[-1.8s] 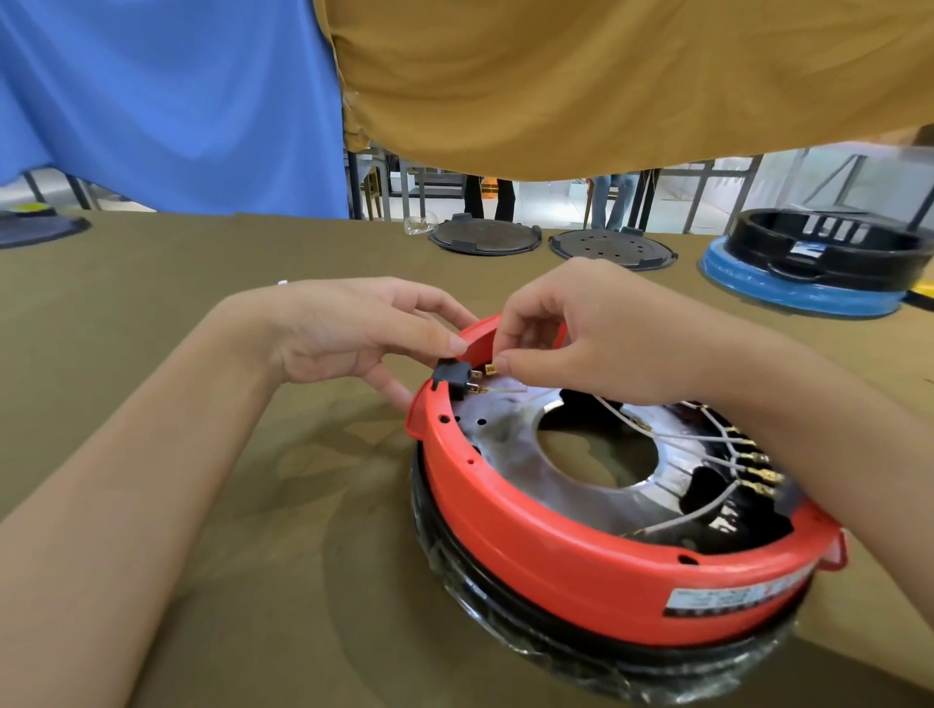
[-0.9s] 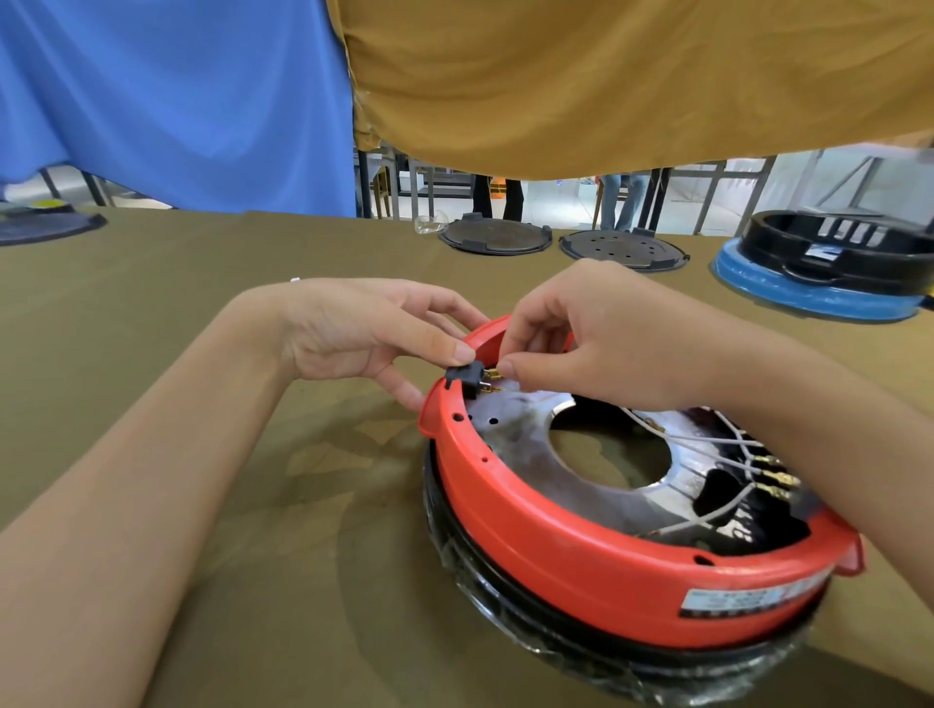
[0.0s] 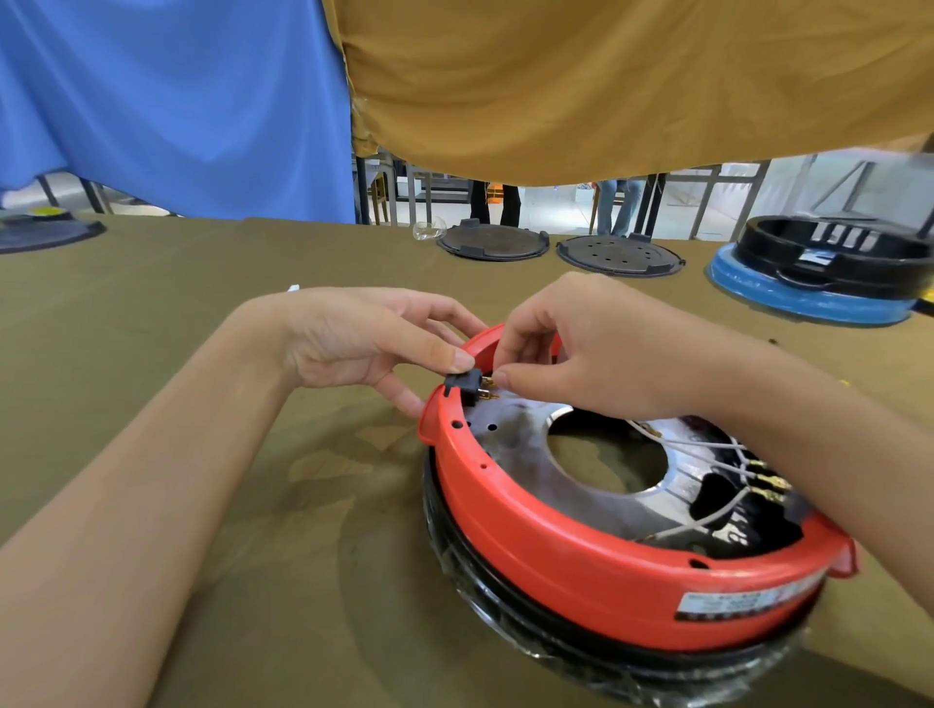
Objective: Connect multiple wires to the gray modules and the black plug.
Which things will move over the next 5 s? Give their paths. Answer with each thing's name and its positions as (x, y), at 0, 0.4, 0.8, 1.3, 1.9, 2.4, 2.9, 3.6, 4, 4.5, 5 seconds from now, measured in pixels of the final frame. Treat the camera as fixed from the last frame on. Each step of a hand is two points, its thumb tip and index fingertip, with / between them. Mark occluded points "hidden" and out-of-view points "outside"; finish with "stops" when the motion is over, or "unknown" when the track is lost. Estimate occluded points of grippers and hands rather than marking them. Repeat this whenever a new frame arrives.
round red appliance housing: (630, 496) (627, 495) (626, 493) (626, 493) (627, 488) (629, 488) (619, 481) (619, 486) (588, 467) (546, 418) (556, 420)
white wire with brass connectors: (642, 434) (650, 436) (632, 420) (658, 437) (639, 418) (630, 416) (669, 419) (700, 368) stops
short white wire with brass terminals: hidden hidden hidden hidden hidden hidden hidden hidden (753, 342) (717, 345) (733, 317)
left hand: (463, 367)/(492, 349) (464, 370)/(492, 352) (465, 370)/(492, 354) (464, 371)/(491, 355) (465, 370)/(490, 353) (463, 371)/(493, 355) (465, 374)/(491, 356) (478, 360)/(498, 350) (471, 353)/(498, 350) (438, 334)/(460, 338) (452, 327)/(472, 336)
right hand: (491, 373)/(503, 390) (486, 374)/(496, 389) (503, 344)/(507, 366) (499, 377)/(501, 397) (490, 384)/(503, 394) (489, 386)/(507, 382) (489, 385)/(507, 378) (506, 341)/(505, 360) (744, 243)/(721, 251) (703, 371)/(715, 384) (730, 324)/(716, 331)

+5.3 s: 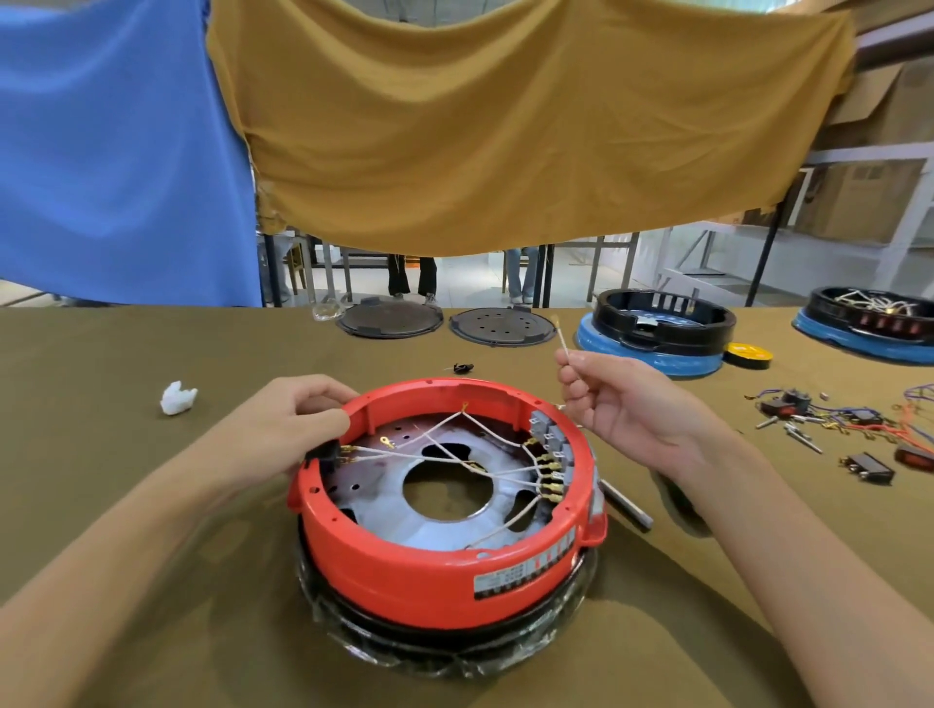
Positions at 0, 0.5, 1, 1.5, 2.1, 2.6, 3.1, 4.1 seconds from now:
round red appliance housing: (447, 501) (468, 529) stops
short white wire with brass terminals: (565, 350) (477, 377) (411, 386) (420, 382) (425, 392) (423, 384) (421, 386) (442, 381)
left hand: (342, 421)/(373, 411) (397, 376)/(399, 355) (383, 371)/(389, 374) (415, 393)/(418, 373) (411, 388)/(419, 385) (408, 387)/(418, 365) (409, 390)/(416, 375) (403, 390)/(408, 396)
right hand: (563, 361)/(547, 358) (484, 385)/(468, 392) (425, 391)/(413, 402) (427, 384)/(420, 405) (430, 381)/(422, 420) (435, 383)/(431, 401) (430, 387)/(426, 399) (439, 383)/(440, 399)

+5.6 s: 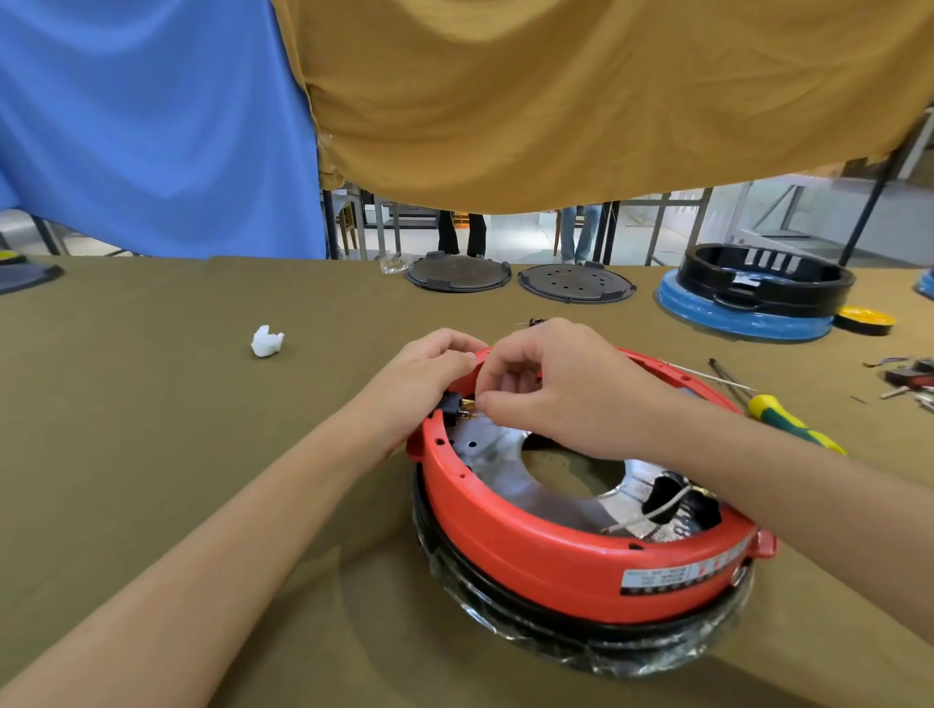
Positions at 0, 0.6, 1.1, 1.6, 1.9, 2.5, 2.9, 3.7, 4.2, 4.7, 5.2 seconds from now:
round red appliance housing: (587, 485) (586, 486) (587, 486) (588, 486) (585, 482) (549, 486) (531, 502) (490, 503) (521, 512) stops
short white wire with brass terminals: (474, 406) (473, 407) (467, 407) (465, 409) (464, 408) (544, 517) stops
left hand: (472, 363)/(489, 363) (469, 361)/(491, 361) (468, 364)/(490, 362) (472, 362)/(492, 360) (469, 362)/(492, 360) (442, 360)/(481, 345) (456, 360)/(476, 357) (411, 357)/(454, 329) (466, 371)/(484, 366) (474, 363)/(486, 360) (552, 381)/(569, 348)
right hand: (482, 402)/(481, 415) (481, 410)/(481, 426) (473, 411)/(468, 424) (474, 410)/(470, 424) (473, 407)/(470, 419) (659, 327)/(652, 340) (591, 372)/(574, 363) (621, 346)/(602, 349) (697, 295)/(678, 299) (642, 363)/(636, 356) (649, 358)/(652, 365)

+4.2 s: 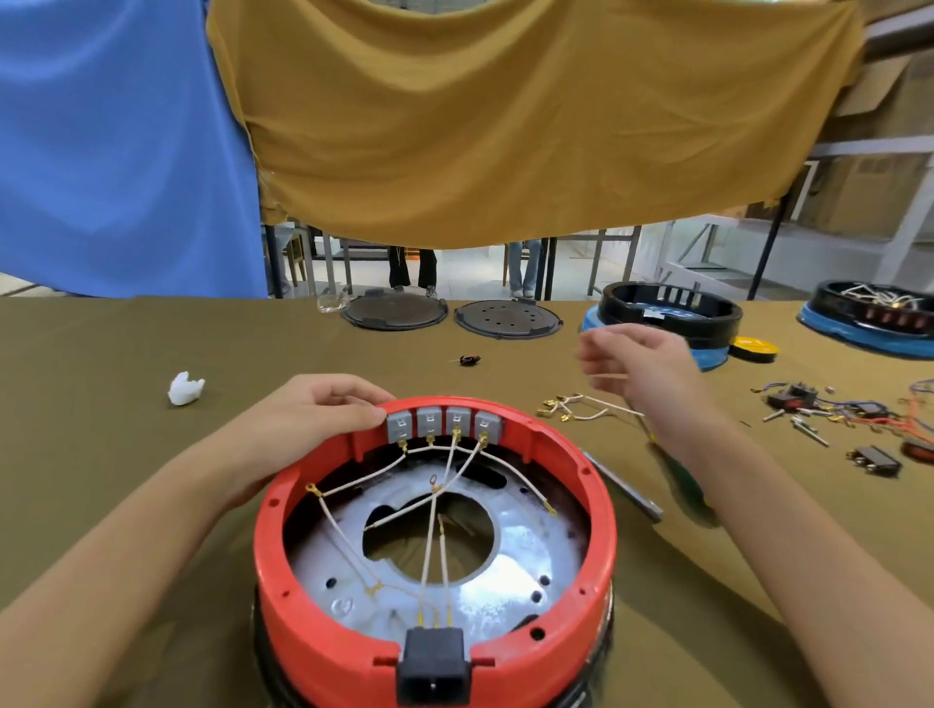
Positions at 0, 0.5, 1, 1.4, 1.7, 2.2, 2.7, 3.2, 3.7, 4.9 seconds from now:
white wire with brass tip: (430, 496) (430, 496) (430, 496) (430, 496) (430, 496) (430, 496) (417, 485) (429, 506) (418, 484) (414, 479)
left hand: (383, 416)/(401, 410) (391, 407)/(402, 404) (465, 422)/(483, 389) (459, 421)/(485, 388) (456, 419)/(485, 386) (456, 422)/(488, 386) (462, 452)/(475, 440) (461, 445)/(461, 444) stops
right hand: (594, 337)/(579, 341) (561, 398)/(557, 390) (566, 393)/(571, 398) (564, 393)/(570, 397) (563, 393)/(568, 396) (565, 392)/(570, 396) (473, 442)/(468, 444) (470, 471)/(461, 467) (464, 454)/(458, 453) (459, 455)/(464, 453)

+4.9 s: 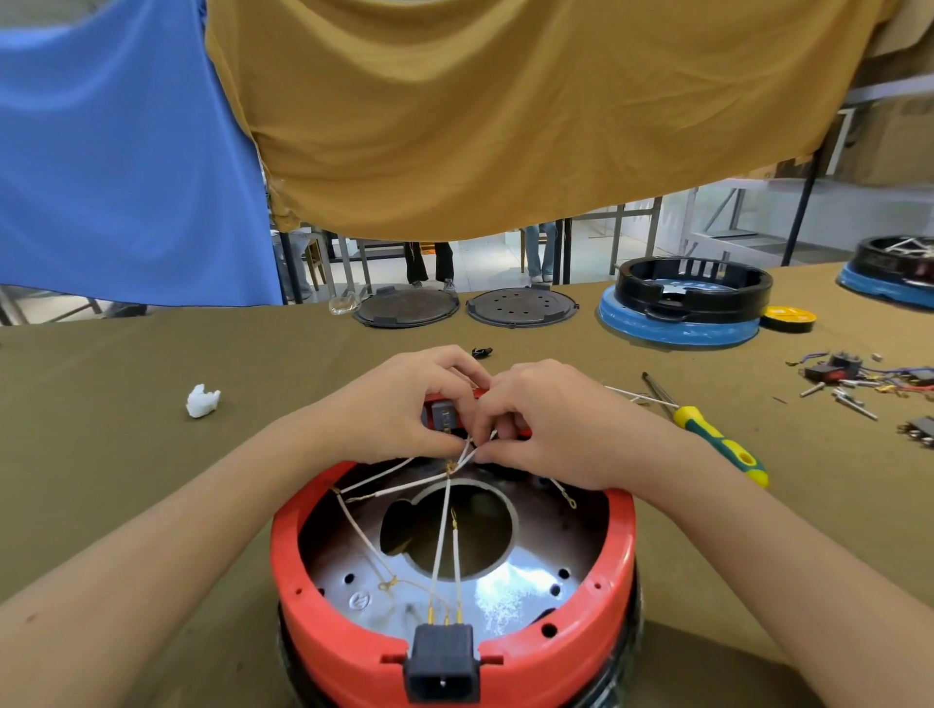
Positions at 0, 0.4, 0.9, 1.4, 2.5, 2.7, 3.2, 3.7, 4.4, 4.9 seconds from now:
white wire with multiple brass terminals: (568, 402) (568, 402) (568, 402) (568, 402) (561, 338) (544, 341) (423, 362) (445, 399) (446, 418) (439, 413)
white wire with brass tip: (420, 482) (413, 471) (424, 489) (408, 512) stops
left hand: (469, 450)/(474, 437) (472, 448)/(475, 438) (471, 451)/(477, 434) (398, 419)/(420, 391) (372, 390)/(396, 393) (365, 377)/(388, 378) (383, 355)/(397, 377) (406, 396)/(405, 376) (409, 409)/(410, 397) (406, 410)/(415, 391)
right hand: (466, 455)/(472, 451) (466, 451)/(476, 450) (478, 450)/(469, 442) (535, 359)/(524, 360) (567, 335)/(553, 334) (538, 338)/(528, 339) (410, 361)/(420, 359) (433, 391)/(426, 376) (434, 409)/(429, 391) (428, 409)/(429, 415)

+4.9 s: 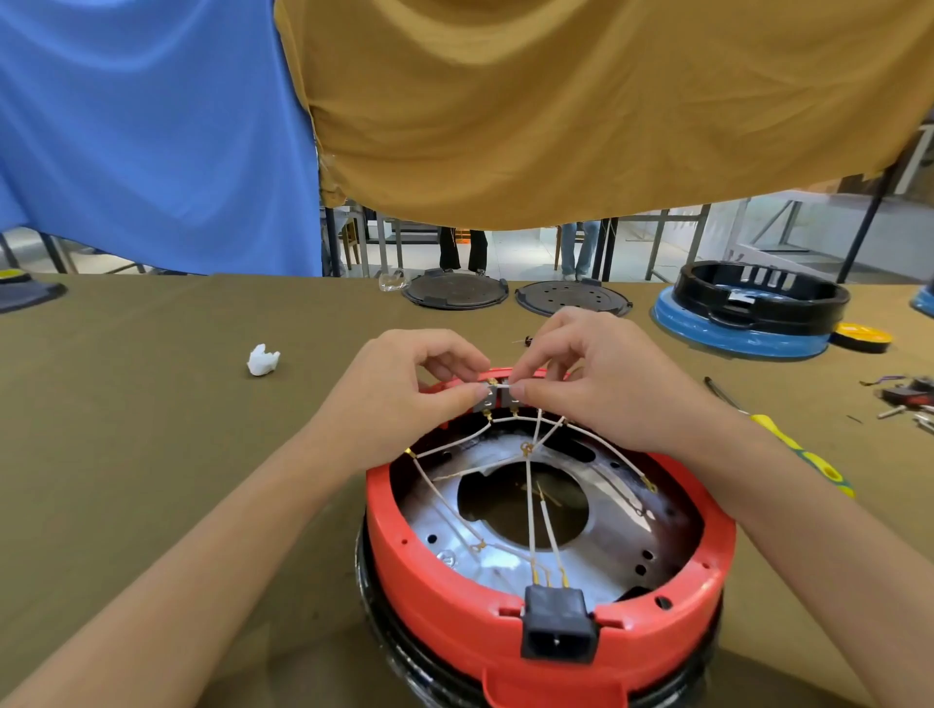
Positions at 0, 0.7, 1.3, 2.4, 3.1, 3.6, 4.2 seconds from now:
round red appliance housing: (547, 526) (560, 559) stops
white wire with multiple brass terminals: (518, 391) (520, 433) (516, 436) (511, 436) (512, 437) (539, 435) (534, 442)
left hand: (481, 386)/(491, 368) (481, 429)/(500, 388) (494, 435)/(499, 389) (496, 424)/(495, 391) (490, 418)/(494, 394) (501, 443)/(515, 438) (501, 432)/(511, 440)
right hand: (505, 387)/(506, 393) (513, 430)/(513, 438) (511, 432)/(508, 443) (502, 427)/(501, 438) (497, 432)/(496, 434) (526, 418)/(538, 425) (522, 436)/(532, 435)

